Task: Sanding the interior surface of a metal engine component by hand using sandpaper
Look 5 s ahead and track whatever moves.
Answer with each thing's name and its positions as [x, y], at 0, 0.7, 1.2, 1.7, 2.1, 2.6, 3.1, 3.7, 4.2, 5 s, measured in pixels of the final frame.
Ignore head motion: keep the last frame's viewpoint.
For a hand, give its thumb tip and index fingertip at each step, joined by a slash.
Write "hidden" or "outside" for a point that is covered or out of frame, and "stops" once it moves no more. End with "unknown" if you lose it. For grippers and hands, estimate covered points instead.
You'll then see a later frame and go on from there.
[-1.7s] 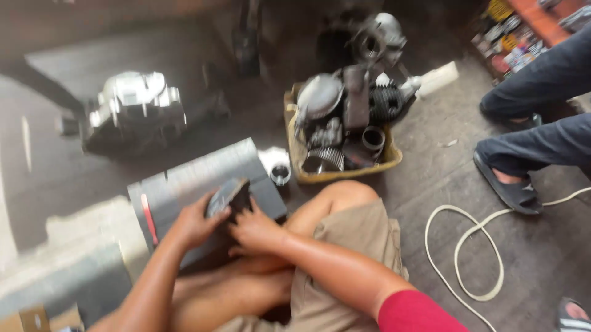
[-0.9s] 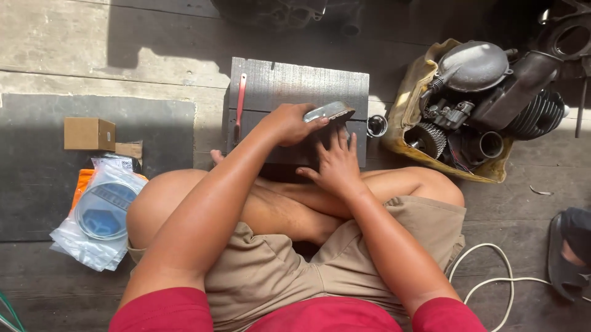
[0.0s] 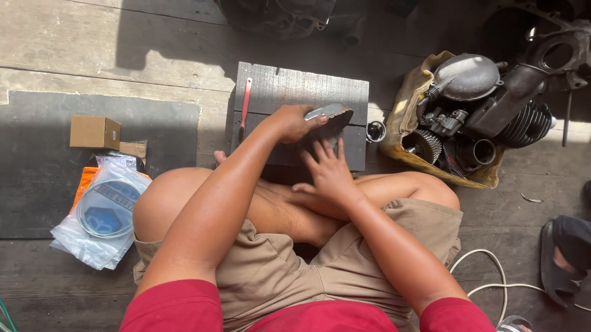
small piece of sandpaper: hidden [326, 143] [331, 134] [313, 142] [305, 150] [310, 145] hidden hidden [311, 147] [313, 143]
right hand: [299, 184]/[308, 148] [299, 182]/[308, 148] [299, 172]/[305, 137] [301, 172]/[312, 139] [300, 171]/[312, 140] [297, 175]/[310, 142] [295, 176]/[309, 144] [297, 170]/[311, 142] [300, 170]/[315, 136] [309, 166]/[322, 132]

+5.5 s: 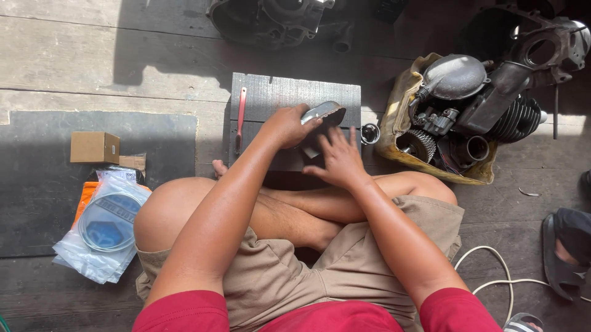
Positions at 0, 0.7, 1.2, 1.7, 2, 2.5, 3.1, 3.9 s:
rusty metal engine cover: [321, 122] [325, 122] [328, 124] [330, 124] [329, 126] [327, 125] [322, 117] [340, 139]
small piece of sandpaper: [311, 151] [340, 136] [333, 142] [325, 148] [325, 148] hidden hidden [351, 142]
left hand: [316, 120]/[308, 113] [320, 123]/[312, 116] [323, 125]/[314, 117] [324, 127]/[315, 118] [323, 126]/[314, 118] [321, 127]/[312, 120] [319, 118]/[308, 116] [333, 132]/[333, 133]
right hand: [303, 171]/[319, 137] [302, 179]/[318, 139] [313, 184]/[322, 142] [312, 176]/[329, 138] [316, 178]/[326, 141] [305, 174]/[324, 140] [294, 158]/[315, 127] [352, 124]/[358, 112]

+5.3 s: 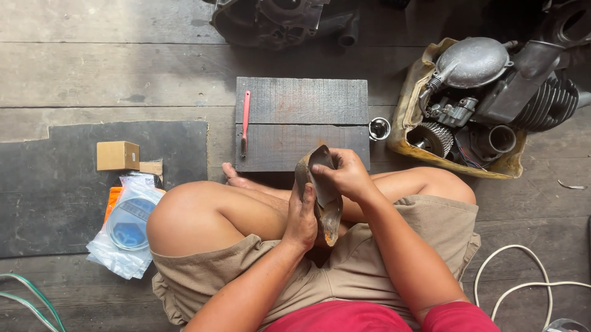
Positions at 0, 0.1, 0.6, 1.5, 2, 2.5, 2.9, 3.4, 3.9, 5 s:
rusty metal engine cover: [319, 192] [319, 192] [321, 191] [321, 191] [320, 191] [319, 193] [319, 191] [322, 195] [310, 178] [314, 177]
small piece of sandpaper: [323, 183] [322, 179] [322, 178] [319, 156] [325, 166] [324, 167] [323, 176] [325, 173] [323, 189] [325, 163]
left hand: [310, 182]/[315, 167] [312, 183]/[317, 167] [309, 185]/[318, 174] [312, 178]/[318, 165] [308, 174]/[321, 169] [310, 176]/[323, 169] [304, 175]/[318, 162] [310, 174]/[322, 170] [303, 166]/[307, 154] [313, 153]/[304, 146]
right hand: [311, 170]/[314, 169] [312, 164]/[314, 169] [313, 159]/[316, 170] [309, 158]/[311, 165] [318, 156]/[315, 154] [317, 153]/[315, 158] [326, 144]/[317, 153] [315, 160]/[318, 164] [312, 180]/[317, 170] [317, 163]/[336, 144]

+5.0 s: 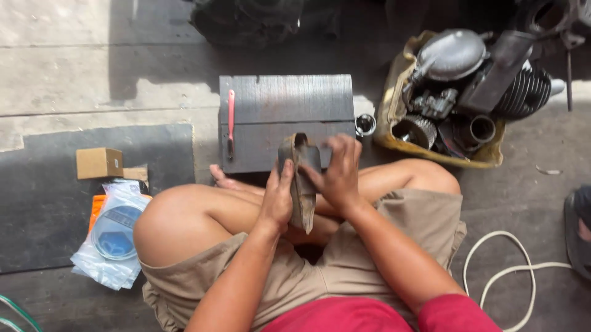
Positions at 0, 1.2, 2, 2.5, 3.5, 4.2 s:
rusty metal engine cover: [299, 179] [296, 180] [294, 171] [289, 162] [290, 171] [292, 167]
small piece of sandpaper: [309, 164] [314, 178] [305, 182] [300, 179] [288, 172] [289, 173]
left hand: [296, 155]/[288, 149] [304, 155]/[301, 146] [289, 149]/[294, 142] [271, 183]/[272, 151] [238, 193]/[283, 140] [248, 202]/[277, 137]
right hand: [302, 164]/[319, 145] [320, 224]/[307, 187] [321, 195]/[301, 181] [324, 194]/[271, 165] [287, 261]/[269, 182] [287, 268]/[266, 186]

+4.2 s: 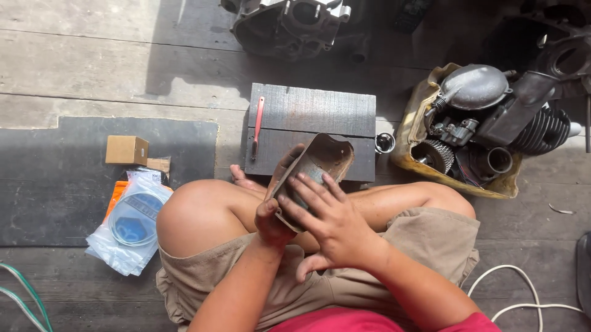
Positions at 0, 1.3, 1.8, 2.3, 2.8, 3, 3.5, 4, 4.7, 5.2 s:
rusty metal engine cover: [314, 173] [312, 176] [313, 177] [310, 176] [309, 173] [309, 173] [307, 174] [314, 159] [329, 150] [335, 144]
small piece of sandpaper: [308, 179] [315, 176] [313, 182] [307, 180] [301, 177] [299, 176] [297, 189] [307, 188] hidden hidden
left hand: [270, 204]/[301, 143] [299, 225]/[310, 152] [308, 230]/[314, 156] [310, 229]/[308, 154] [305, 224]/[305, 151] [287, 214]/[299, 147] [290, 215]/[296, 148] [308, 173]/[316, 135] [324, 144]/[324, 130] [309, 140]/[319, 131]
right hand: [300, 274]/[284, 190] [307, 232]/[315, 161] [314, 226]/[312, 162] [323, 252]/[305, 168] [304, 248]/[301, 170] [296, 256]/[293, 172] [298, 246]/[298, 171] [310, 205]/[307, 170] [324, 166]/[325, 162] [324, 169]/[331, 164]

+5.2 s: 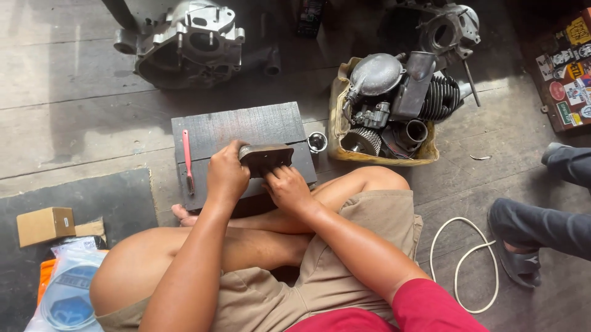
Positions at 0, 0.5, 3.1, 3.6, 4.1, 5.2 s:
rusty metal engine cover: [266, 159] [268, 159] hidden [352, 183] [312, 154] [284, 163]
small piece of sandpaper: hidden hidden [436, 298] [390, 243] [330, 196] [268, 177]
right hand: [264, 184]/[269, 178] [277, 177]/[279, 177] [466, 328]/[454, 307] [402, 267]/[394, 242] [342, 218]/[331, 208] [287, 182]/[266, 177]

